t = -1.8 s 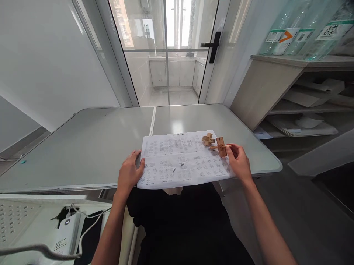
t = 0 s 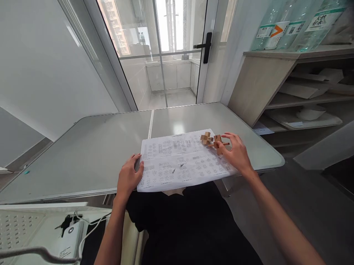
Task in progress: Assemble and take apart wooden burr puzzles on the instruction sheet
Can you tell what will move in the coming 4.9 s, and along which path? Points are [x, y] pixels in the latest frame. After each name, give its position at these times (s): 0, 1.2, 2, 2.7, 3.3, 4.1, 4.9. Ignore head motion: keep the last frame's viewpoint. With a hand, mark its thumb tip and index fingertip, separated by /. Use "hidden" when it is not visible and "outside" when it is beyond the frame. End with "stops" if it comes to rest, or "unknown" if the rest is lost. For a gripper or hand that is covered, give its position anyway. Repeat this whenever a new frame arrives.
light wooden burr puzzle: [207, 139] [188, 152] [178, 158] [174, 159] [175, 158] [176, 156] [172, 156]
left hand: [142, 163]/[142, 155] [144, 162]/[143, 155] [183, 162]/[181, 152] [171, 152]/[180, 156] [177, 151]/[180, 153] [172, 150]/[177, 153] [169, 150]/[172, 155]
right hand: [220, 143]/[223, 138] [193, 150]/[191, 149] [184, 159]/[182, 156] [182, 163]/[178, 162] [179, 159]/[176, 152] [182, 153]/[181, 151] [187, 146]/[188, 148]

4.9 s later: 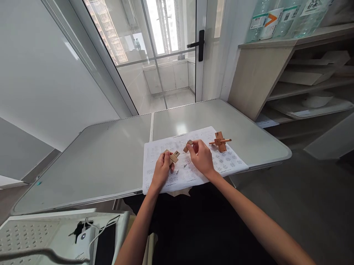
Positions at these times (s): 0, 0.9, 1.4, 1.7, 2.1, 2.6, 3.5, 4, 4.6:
light wooden burr puzzle: [174, 158] [179, 157] [173, 159] [173, 159] [173, 159] [177, 158] [182, 154] [181, 154] [176, 156]
left hand: [170, 151]/[174, 157] [178, 157]/[177, 155] [173, 154]/[173, 156] [171, 153]/[172, 155] [171, 153]/[172, 155] [177, 157]/[175, 157] [175, 157]/[171, 148] [176, 158]/[173, 148] [182, 162]/[178, 149]
right hand: [188, 146]/[189, 147] [184, 150]/[184, 149] [178, 153]/[179, 157] [176, 157]/[176, 156] [176, 158]/[179, 158] [178, 153]/[182, 158] [192, 144]/[190, 151] [188, 147]/[185, 148] [182, 153]/[176, 150]

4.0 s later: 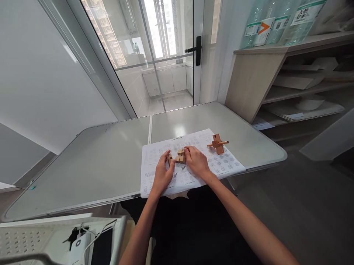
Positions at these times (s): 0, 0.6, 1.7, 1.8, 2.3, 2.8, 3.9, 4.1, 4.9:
reddish-brown wooden cross puzzle: [218, 144] [218, 144] [218, 144] [218, 144] [216, 142] [215, 141] [188, 154] [187, 155] [182, 162]
light wooden burr puzzle: [179, 156] [175, 159] [154, 146] [154, 147] [148, 148] stops
left hand: [175, 160]/[172, 150] [180, 165]/[176, 151] [160, 148]/[155, 141] [159, 148]/[154, 142] [159, 146]/[150, 135] [164, 142]/[155, 126] [186, 160]/[188, 140] [190, 164]/[184, 139] [181, 166]/[181, 163]
right hand: [186, 149]/[184, 151] [181, 156]/[175, 153] [182, 159]/[176, 152] [183, 160]/[177, 152] [207, 147]/[201, 137] [212, 144]/[211, 142] [194, 159]/[189, 161] [194, 155]/[187, 160] [193, 164]/[182, 168]

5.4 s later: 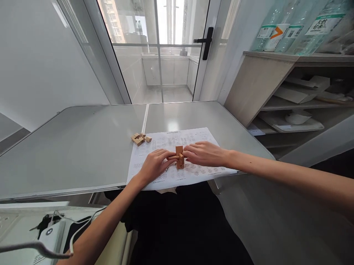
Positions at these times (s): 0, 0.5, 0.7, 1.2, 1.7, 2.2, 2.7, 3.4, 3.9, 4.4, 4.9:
reddish-brown wooden cross puzzle: [179, 157] [177, 156] [175, 158] [168, 153] [171, 156] [170, 155] [173, 159] [175, 161] [183, 147] [181, 150] [174, 156]
notched brown wooden puzzle piece: hidden hidden hidden hidden hidden hidden hidden [162, 147] [166, 151] [168, 155] [168, 155]
left hand: [176, 161]/[177, 157] [181, 172]/[177, 144] [180, 172]/[176, 147] [174, 163]/[168, 141] [174, 166]/[172, 145] [176, 167]/[171, 141] [177, 169]/[172, 139] [166, 153]/[156, 136] [175, 157]/[161, 140] [179, 167]/[172, 139] [179, 169]/[171, 140]
right hand: [189, 155]/[187, 157] [188, 154]/[189, 157] [182, 157]/[186, 159] [178, 150]/[180, 152] [178, 151]/[186, 160] [179, 151]/[186, 160] [182, 156]/[190, 161] [184, 157]/[192, 163] [192, 143]/[198, 154] [187, 145]/[194, 155] [181, 151]/[189, 160]

